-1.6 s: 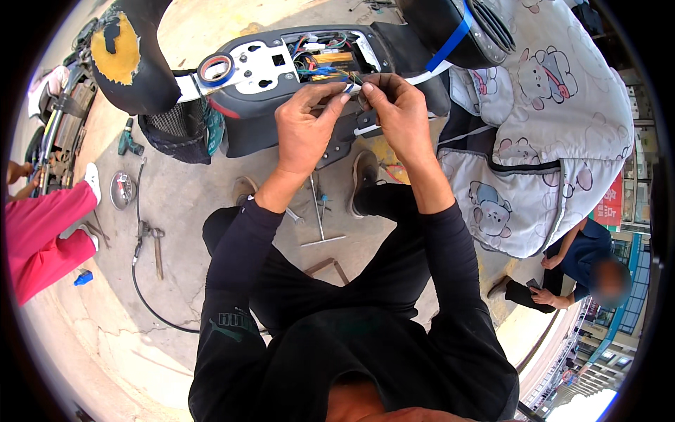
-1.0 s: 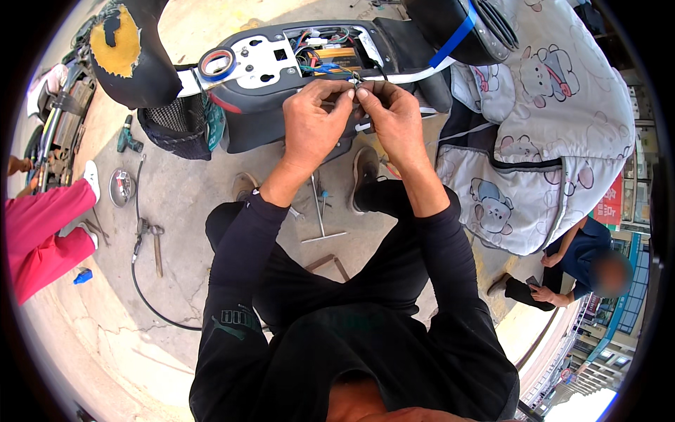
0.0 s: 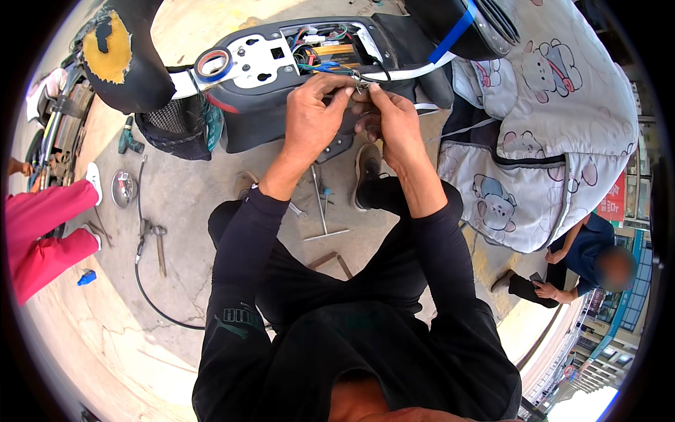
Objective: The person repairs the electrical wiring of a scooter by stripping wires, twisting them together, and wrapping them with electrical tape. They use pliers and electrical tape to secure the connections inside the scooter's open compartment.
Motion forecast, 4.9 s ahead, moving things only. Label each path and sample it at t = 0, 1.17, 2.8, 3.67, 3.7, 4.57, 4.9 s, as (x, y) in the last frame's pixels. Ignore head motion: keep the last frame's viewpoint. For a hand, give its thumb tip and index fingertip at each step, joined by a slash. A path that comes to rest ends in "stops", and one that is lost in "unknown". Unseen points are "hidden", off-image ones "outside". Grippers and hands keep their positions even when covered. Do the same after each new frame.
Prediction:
left hand: (347, 88)/(351, 81) (348, 93)/(353, 84) (351, 101)/(356, 92) (364, 98)/(369, 90) (359, 96)/(364, 88) (351, 97)/(355, 89) (350, 94)/(355, 85)
right hand: (366, 91)/(359, 95) (359, 95)/(357, 99) (364, 103)/(360, 110) (389, 97)/(383, 100) (385, 97)/(384, 93) (370, 99)/(377, 91) (362, 98)/(370, 92)

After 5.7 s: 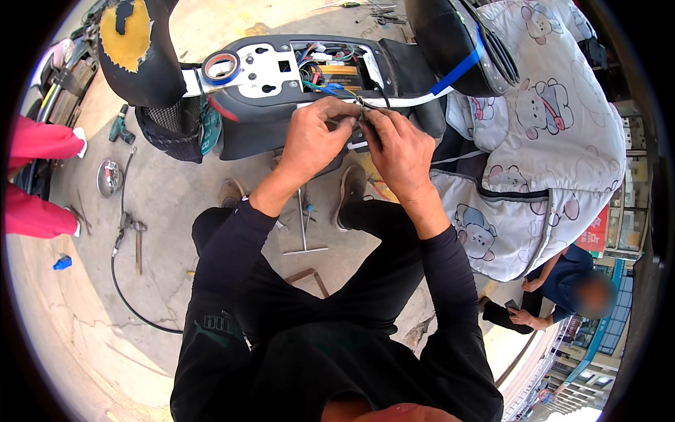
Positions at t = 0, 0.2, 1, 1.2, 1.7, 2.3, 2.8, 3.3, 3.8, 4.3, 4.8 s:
wire bundle with white connector: (361, 104) (361, 104) (359, 104) (353, 107) (340, 108) (339, 114) stops
large black scissors: (496, 50) (496, 50) (496, 50) (496, 50) (496, 50) (478, 39) (472, 36) (557, 110) (477, 128) (474, 122) (493, 41)
long blue tape strip: (462, 68) (462, 68) (462, 68) (462, 68) (462, 68) (462, 68) (455, 54) (452, 58) (459, 60) (463, 49) (463, 49)
short blue tape piece: hidden hidden hidden hidden hidden hidden hidden hidden hidden (401, 92) (371, 215)
left hand: (351, 118)/(357, 109) (352, 117)/(358, 108) (359, 118)/(356, 111) (352, 114)/(348, 113) (334, 114)/(328, 101) (394, 219)/(388, 201) (414, 81)/(415, 89) (407, 95)/(408, 95) (410, 99)/(411, 102) (394, 100)/(396, 103) (354, 216)/(365, 208)
right hand: (365, 125)/(371, 112) (364, 122)/(370, 114) (368, 141)/(361, 140) (391, 148)/(388, 144) (460, 123)/(459, 120) (481, 33)/(484, 28) (474, 44)/(486, 45) (537, 109)/(522, 98) (467, 137)/(466, 140) (455, 129)/(460, 133) (487, 43)/(492, 31)

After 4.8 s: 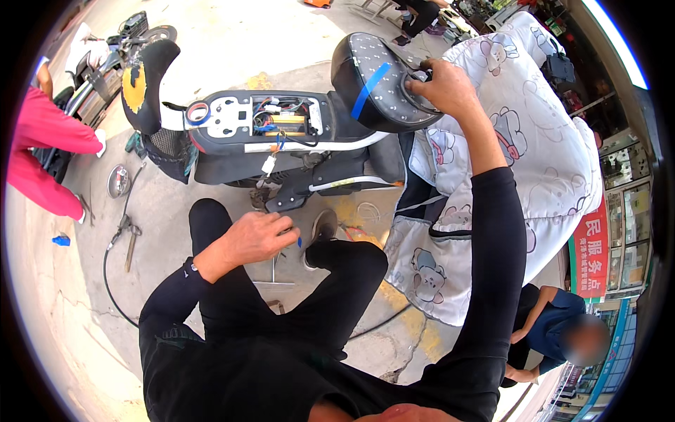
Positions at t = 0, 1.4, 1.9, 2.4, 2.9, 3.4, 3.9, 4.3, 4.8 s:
wire bundle with white connector: (273, 154) (276, 154) (274, 155) (277, 156) (277, 144) (273, 142) (269, 144) (280, 142) (281, 148)
short blue tape piece: (298, 239) (298, 167) (288, 186) (310, 159) (271, 158) (277, 148) (272, 148) (288, 142) (281, 153)
left hand: (284, 239)/(292, 232) (284, 162)/(277, 148) (285, 177)/(287, 177) (273, 153)/(274, 153) (277, 146)/(272, 142) (267, 145)/(264, 146) (267, 146)/(264, 147) (277, 157)/(274, 151) (278, 163)/(273, 152)
right hand: (411, 81)/(425, 68) (298, 168)/(298, 173) (291, 181)/(288, 186) (311, 162)/(309, 164) (284, 154)/(286, 151) (280, 150)/(280, 153) (271, 150)/(273, 151) (289, 143)/(287, 143) (285, 156)/(287, 159)

